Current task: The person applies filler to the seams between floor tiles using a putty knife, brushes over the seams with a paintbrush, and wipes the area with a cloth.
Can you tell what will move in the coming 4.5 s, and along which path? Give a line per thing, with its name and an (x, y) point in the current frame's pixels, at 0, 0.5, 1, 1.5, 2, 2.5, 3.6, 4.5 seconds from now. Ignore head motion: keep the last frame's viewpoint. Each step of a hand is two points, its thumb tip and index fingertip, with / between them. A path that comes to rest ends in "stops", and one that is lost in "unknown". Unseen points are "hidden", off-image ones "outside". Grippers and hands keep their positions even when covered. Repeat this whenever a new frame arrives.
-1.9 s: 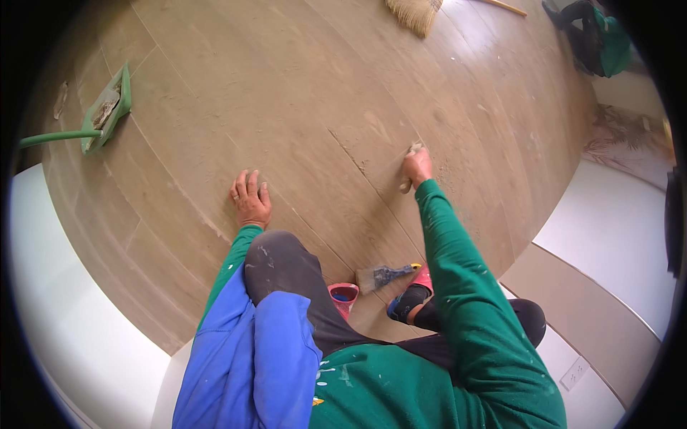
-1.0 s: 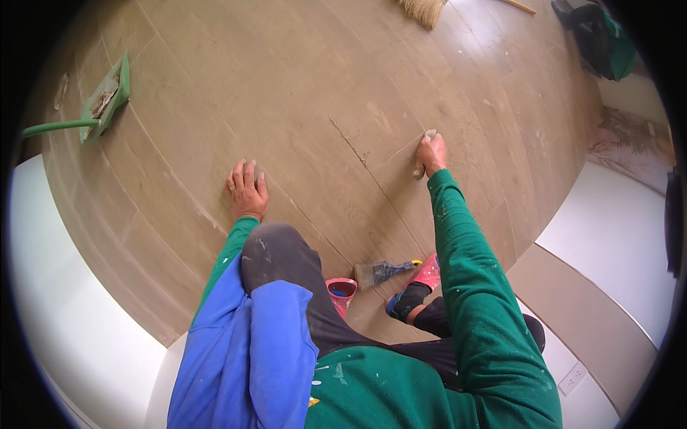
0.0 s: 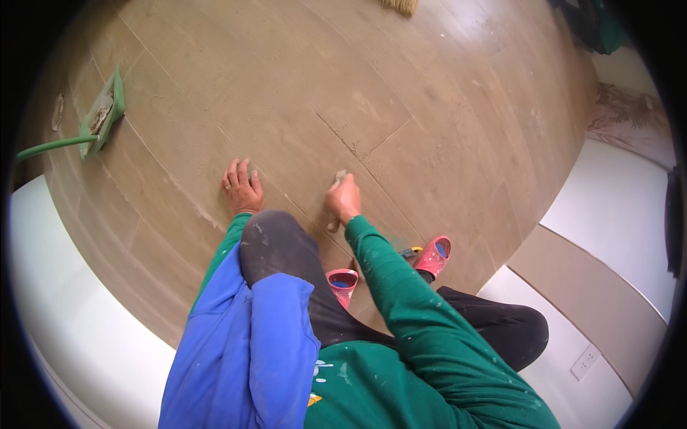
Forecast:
metal putty knife with pale handle: (337, 199) (363, 242) (364, 234) stops
paintbrush with blue and yellow handle: (404, 255) (404, 255) (401, 265) (399, 136) (426, 117) (429, 108) (333, 181) (289, 145)
right hand: (342, 178)/(348, 179) (367, 244)/(366, 234) (420, 266)/(417, 261) (420, 151)/(415, 148) (432, 137)/(425, 128) (437, 128)/(429, 122) (348, 157)/(346, 155) (305, 131)/(307, 130)

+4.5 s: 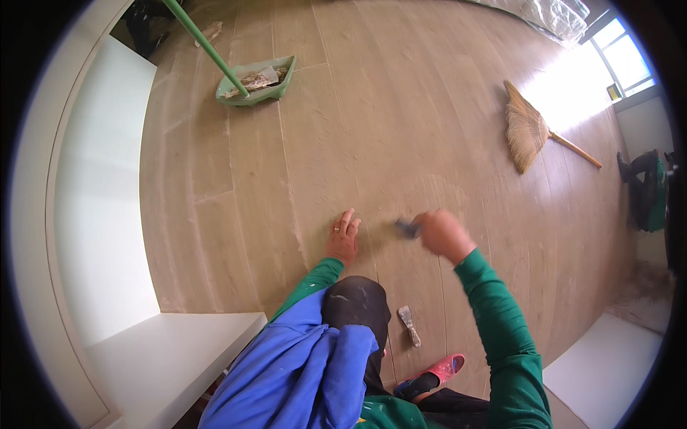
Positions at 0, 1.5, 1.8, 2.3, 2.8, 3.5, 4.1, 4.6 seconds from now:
metal putty knife with pale handle: (409, 325) (409, 325) (409, 325) (411, 322) (415, 326) (419, 330) (417, 324) (486, 365)
paintbrush with blue and yellow handle: (411, 228) (514, 395) (484, 382) (482, 393) (500, 390) (496, 394) (513, 318) (462, 346)
left hand: (356, 233)/(359, 220) (347, 191)/(339, 184) (395, 203)/(400, 193) (399, 310)/(408, 310) (403, 314)/(410, 315) (404, 318)/(411, 319) (405, 313)/(410, 314) (472, 357)/(478, 358)
right hand: (428, 226)/(428, 226) (514, 407)/(513, 401) (482, 392)/(480, 391) (475, 403)/(477, 401) (500, 385)/(496, 385) (495, 393)/(494, 391) (508, 335)/(514, 330) (457, 378)/(472, 368)

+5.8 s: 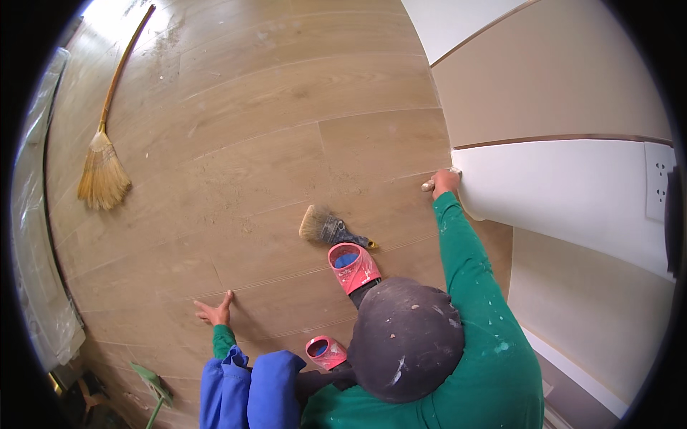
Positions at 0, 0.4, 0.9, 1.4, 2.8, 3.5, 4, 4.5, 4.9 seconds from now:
metal putty knife with pale handle: (441, 179) (443, 183) (397, 194) (443, 181) (361, 208) (275, 166) (302, 127) (431, 156) (427, 149)
paintbrush with blue and yellow handle: (334, 231) (334, 231) (334, 231) (334, 231) (334, 231) (317, 230) (274, 244) (247, 257) (396, 207)
right hand: (439, 173)/(440, 172) (437, 178)/(437, 177) (400, 186)/(400, 185) (443, 176)/(440, 175) (350, 199)/(351, 199) (260, 184)/(257, 181) (279, 139)/(277, 140) (421, 143)/(418, 146) (423, 136)/(419, 141)

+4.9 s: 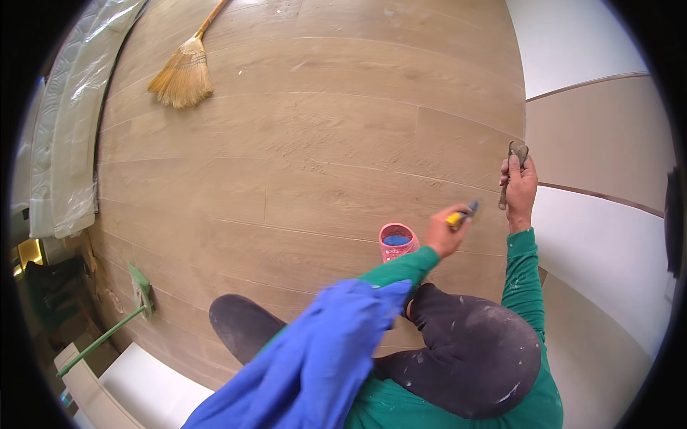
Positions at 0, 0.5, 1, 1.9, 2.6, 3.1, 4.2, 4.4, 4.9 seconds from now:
metal putty knife with pale handle: (512, 172) (468, 154) (351, 116) (318, 140) (427, 179) (282, 154) (353, 165) hidden hidden
paintbrush with blue and yellow handle: (466, 212) (303, 170) (236, 171) (260, 224) (258, 216) (280, 232) (281, 226) (279, 223) (273, 228)
left hand: (462, 218)/(461, 208) (313, 176)/(309, 169) (242, 173)/(238, 169) (252, 231)/(247, 226) (249, 229)/(244, 224) (274, 238)/(269, 232) (277, 236)/(274, 229) (276, 232)/(273, 226) (269, 240)/(264, 232)
right hand: (517, 156)/(511, 160) (466, 147)/(465, 148) (346, 116)/(347, 111) (304, 148)/(305, 146) (428, 184)/(425, 179) (281, 158)/(283, 155) (351, 169)/(351, 162) (376, 178)/(375, 170) (379, 177)/(377, 169)

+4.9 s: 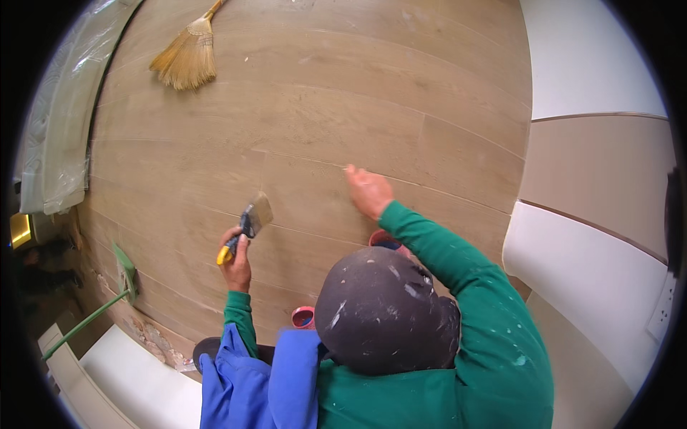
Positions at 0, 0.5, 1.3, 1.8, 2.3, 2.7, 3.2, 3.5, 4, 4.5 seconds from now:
metal putty knife with pale handle: hidden hidden (412, 226) (392, 213) (382, 213) (379, 213) (368, 216) (380, 205) (377, 202) (322, 161)
paintbrush with blue and yellow handle: (248, 225) (251, 222) (245, 169) (210, 174) (202, 207) (236, 237) (220, 200) (294, 208) (262, 183) (211, 230)
left hand: (242, 238)/(238, 230) (244, 235)/(241, 226) (252, 176)/(250, 169) (224, 180)/(223, 175) (222, 216)/(220, 209) (237, 252)/(238, 243) (224, 216)/(224, 207) (287, 214)/(290, 206) (263, 186)/(259, 178) (236, 227)/(221, 224)
right hand: (358, 182)/(357, 173) (380, 188)/(378, 179) (409, 224)/(410, 220) (390, 210)/(390, 205) (381, 209)/(380, 203) (376, 210)/(375, 204) (366, 213)/(365, 208) (378, 202)/(377, 197) (375, 199)/(375, 195) (315, 175)/(312, 172)

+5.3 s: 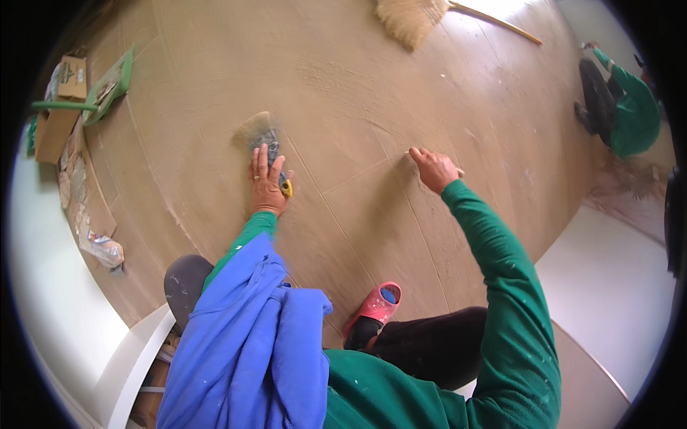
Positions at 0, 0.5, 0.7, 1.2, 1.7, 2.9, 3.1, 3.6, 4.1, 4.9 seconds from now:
metal putty knife with pale handle: (435, 162) (482, 254) (476, 242) (464, 245) (468, 245) (428, 269) (428, 267) (420, 277) (427, 312) (428, 314)
paintbrush with blue and yellow handle: (266, 150) (265, 149) (263, 145) (262, 148) (263, 147) (259, 148) (258, 145) (292, 125) (450, 273) (437, 287)
left hand: (291, 173)/(285, 157) (281, 171)/(277, 155) (279, 169)/(273, 153) (280, 171)/(275, 154) (278, 170)/(274, 156) (276, 169)/(271, 154) (275, 168)/(270, 152) (301, 147)/(298, 136) (443, 273)/(448, 272) (432, 284)/(434, 291)
right hand: (422, 162)/(418, 155) (485, 248)/(482, 251) (479, 238)/(480, 240) (464, 244)/(465, 246) (469, 241)/(469, 243) (428, 268)/(429, 268) (427, 267)/(428, 268) (426, 271)/(427, 272) (436, 304)/(432, 305) (438, 306)/(434, 308)

